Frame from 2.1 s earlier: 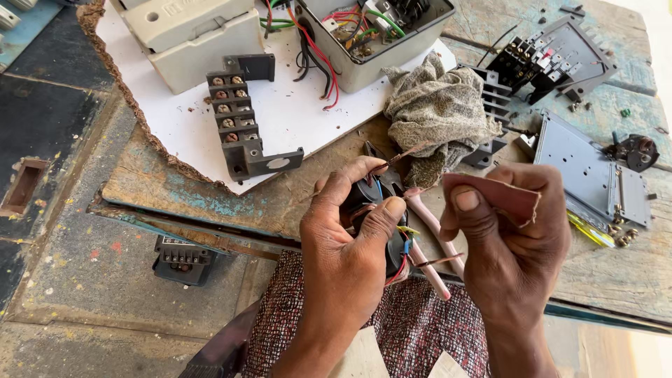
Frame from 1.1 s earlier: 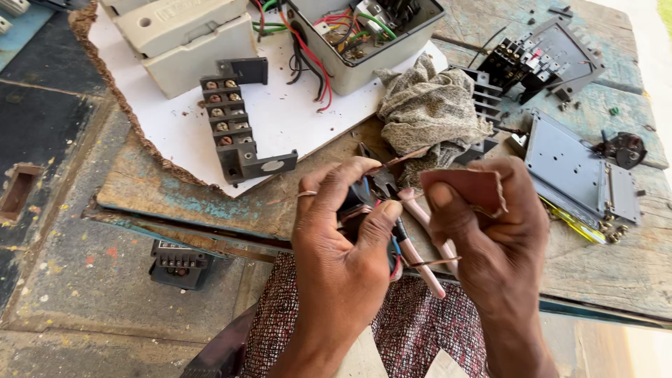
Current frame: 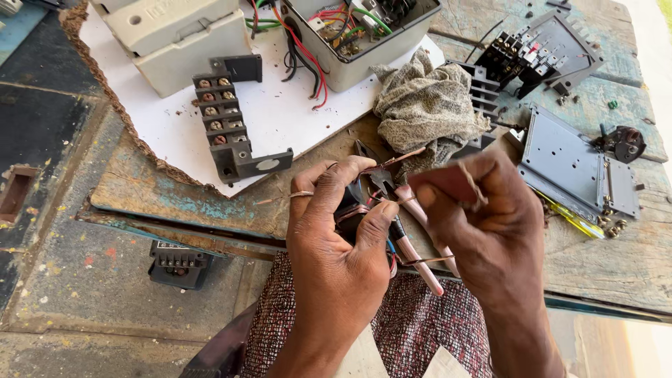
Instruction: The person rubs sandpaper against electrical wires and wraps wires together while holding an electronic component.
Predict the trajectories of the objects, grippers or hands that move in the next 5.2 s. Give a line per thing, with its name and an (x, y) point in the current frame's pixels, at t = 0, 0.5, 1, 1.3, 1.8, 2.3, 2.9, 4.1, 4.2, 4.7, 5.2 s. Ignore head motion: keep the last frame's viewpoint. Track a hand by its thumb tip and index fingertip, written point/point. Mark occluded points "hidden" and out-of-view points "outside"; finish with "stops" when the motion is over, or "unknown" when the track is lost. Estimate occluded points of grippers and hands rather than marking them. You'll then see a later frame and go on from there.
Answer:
black coil component with wires: (357, 218) (353, 215) (353, 217) (351, 215) (346, 215) (355, 210) (358, 212) (389, 242) (390, 243) stops
reddish sandpaper piece: (448, 184) (452, 172) (451, 163) (449, 156) (451, 197) (451, 170) (453, 187) (444, 201) (438, 201) (439, 207) (448, 204)
left hand: (395, 206)/(372, 164) (391, 202)/(368, 159) (392, 206)/(371, 165) (389, 205)/(367, 163) (384, 199)/(359, 158) (393, 202)/(369, 160) (390, 204)/(373, 162) (395, 206)/(390, 176) (396, 206)/(393, 176) stops
right hand: (425, 189)/(434, 189) (429, 180)/(439, 174) (429, 175)/(441, 172) (430, 166)/(441, 165) (430, 201)/(431, 189) (425, 182)/(430, 174) (426, 199)/(423, 191) (421, 198)/(445, 191) (418, 202)/(444, 194) (418, 206)/(443, 203) (423, 205)/(454, 197)

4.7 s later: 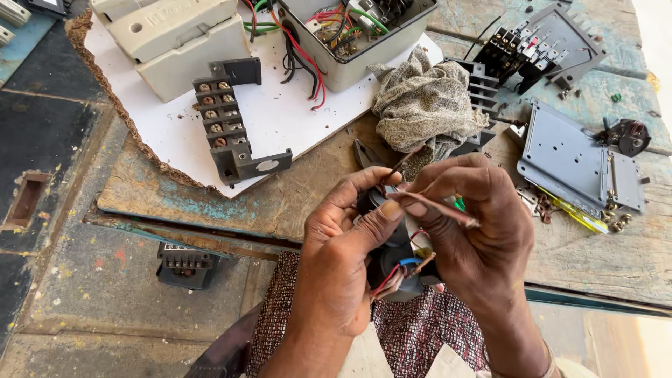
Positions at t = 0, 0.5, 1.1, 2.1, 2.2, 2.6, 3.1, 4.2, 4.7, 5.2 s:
black coil component with wires: (390, 244) (391, 244) (398, 251) (397, 252) (397, 251) (395, 251) (395, 249) (394, 206) (389, 208) (390, 211)
reddish sandpaper piece: (435, 206) (443, 204) (477, 206) (474, 210) (469, 203) (468, 207) (470, 201) (450, 227) stops
left hand: (395, 205)/(393, 177) (395, 205)/(395, 175) (406, 213)/(409, 184) (404, 213)/(407, 188) (403, 212)/(405, 183) (404, 212)/(407, 185) (402, 213)/(407, 185) (426, 220)/(421, 173) (423, 217)/(420, 183) (423, 220)/(421, 181)
right hand: (414, 206)/(439, 202) (419, 205)/(449, 196) (440, 209)/(467, 199) (440, 213)/(462, 203) (440, 213)/(465, 203) (435, 208)/(462, 197) (436, 204)/(464, 196) (469, 227)/(456, 199) stops

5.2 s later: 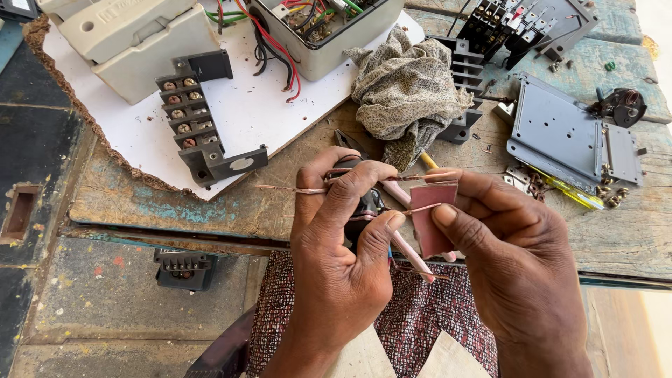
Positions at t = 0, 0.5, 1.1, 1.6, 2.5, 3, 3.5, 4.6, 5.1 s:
black coil component with wires: (359, 206) (359, 206) (355, 205) (356, 205) (357, 203) (359, 203) (360, 206) (359, 221) (364, 224)
reddish sandpaper piece: (433, 216) (433, 214) (435, 220) (436, 218) (446, 215) (451, 217) (455, 218) (440, 177) (434, 171)
left hand: (396, 212)/(389, 171) (392, 215)/(385, 176) (393, 205)/(382, 166) (390, 207)/(383, 167) (391, 207)/(388, 169) (393, 206)/(388, 168) (392, 211)/(388, 175) (328, 182)/(355, 154) (341, 185)/(354, 157)
right hand: (447, 215)/(439, 182) (448, 210)/(439, 177) (453, 218)/(439, 187) (452, 216)/(437, 187) (465, 207)/(449, 182) (467, 207)/(454, 182) (473, 208)/(462, 184) (450, 195)/(449, 163) (451, 209)/(442, 174)

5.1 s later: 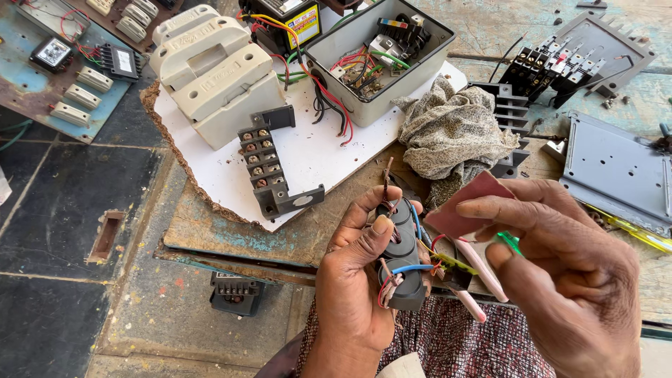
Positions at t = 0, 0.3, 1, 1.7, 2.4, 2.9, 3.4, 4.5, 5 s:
black coil component with wires: (402, 254) (405, 261) (415, 273) (414, 270) (410, 267) (404, 265) (397, 263) (374, 255) (370, 253)
reddish sandpaper piece: (468, 208) (463, 215) (512, 183) (468, 217) (460, 203) (462, 211) (467, 219) (461, 223) (461, 207)
left hand: (381, 218)/(392, 192) (387, 223)/(398, 197) (404, 231)/(411, 210) (404, 224)/(414, 200) (397, 231)/(399, 203) (395, 230)/(395, 202) (387, 229)/(386, 198) (382, 232)/(373, 200) (376, 226)/(365, 195)
right hand: (486, 244)/(476, 211) (454, 233)/(494, 163) (468, 183)/(495, 173) (438, 218)/(466, 207) (428, 217)/(454, 199) (425, 216)/(447, 200) (432, 226)/(460, 210) (425, 221)/(450, 213) (433, 214)/(459, 203)

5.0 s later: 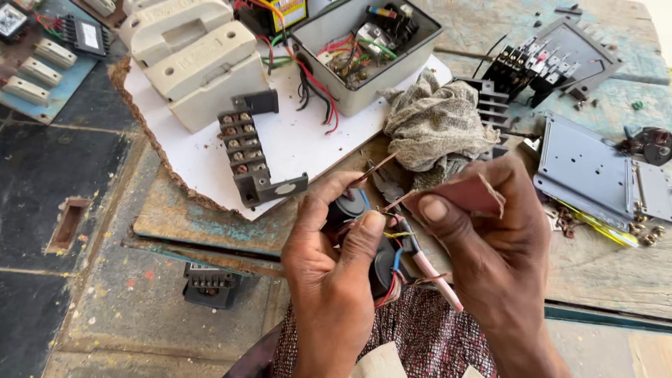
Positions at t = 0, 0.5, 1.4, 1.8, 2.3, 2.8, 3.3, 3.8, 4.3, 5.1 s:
black coil component with wires: (368, 243) (375, 240) (378, 246) (381, 227) (380, 228) (375, 230) (369, 227) (377, 229) stops
reddish sandpaper piece: (460, 197) (472, 211) (528, 226) (483, 236) (462, 256) (440, 258) (463, 254) (439, 264) stops
left hand: (376, 214)/(363, 183) (391, 215)/(375, 185) (387, 223)/(379, 183) (416, 245)/(403, 202) (421, 247)/(406, 203) (418, 242)/(402, 196) (405, 240)/(388, 196) (424, 244)/(411, 207) (421, 242)/(412, 199) (424, 243)/(414, 200)
right hand: (431, 204)/(457, 193) (440, 209)/(467, 201) (480, 223)/(485, 202) (542, 248)/(492, 204) (487, 257)/(466, 239) (459, 255)/(434, 240) (484, 251)/(484, 228) (452, 254)/(436, 240) (444, 257)/(431, 238) (451, 253)/(434, 238)

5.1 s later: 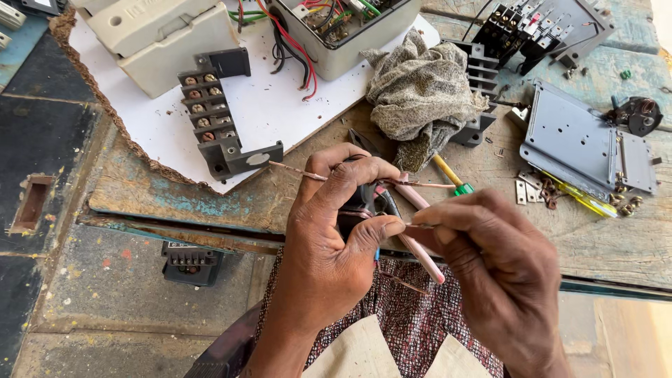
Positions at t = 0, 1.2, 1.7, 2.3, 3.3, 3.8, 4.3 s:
reddish sandpaper piece: (425, 237) (431, 239) (429, 238) (428, 239) (426, 241) (434, 234) (482, 215)
right hand: (441, 229)/(423, 213) (445, 235)/(430, 220) (444, 232)/(431, 214) (436, 234)/(424, 218) (438, 234)/(429, 218) (449, 223)/(439, 208) (511, 200)/(494, 182)

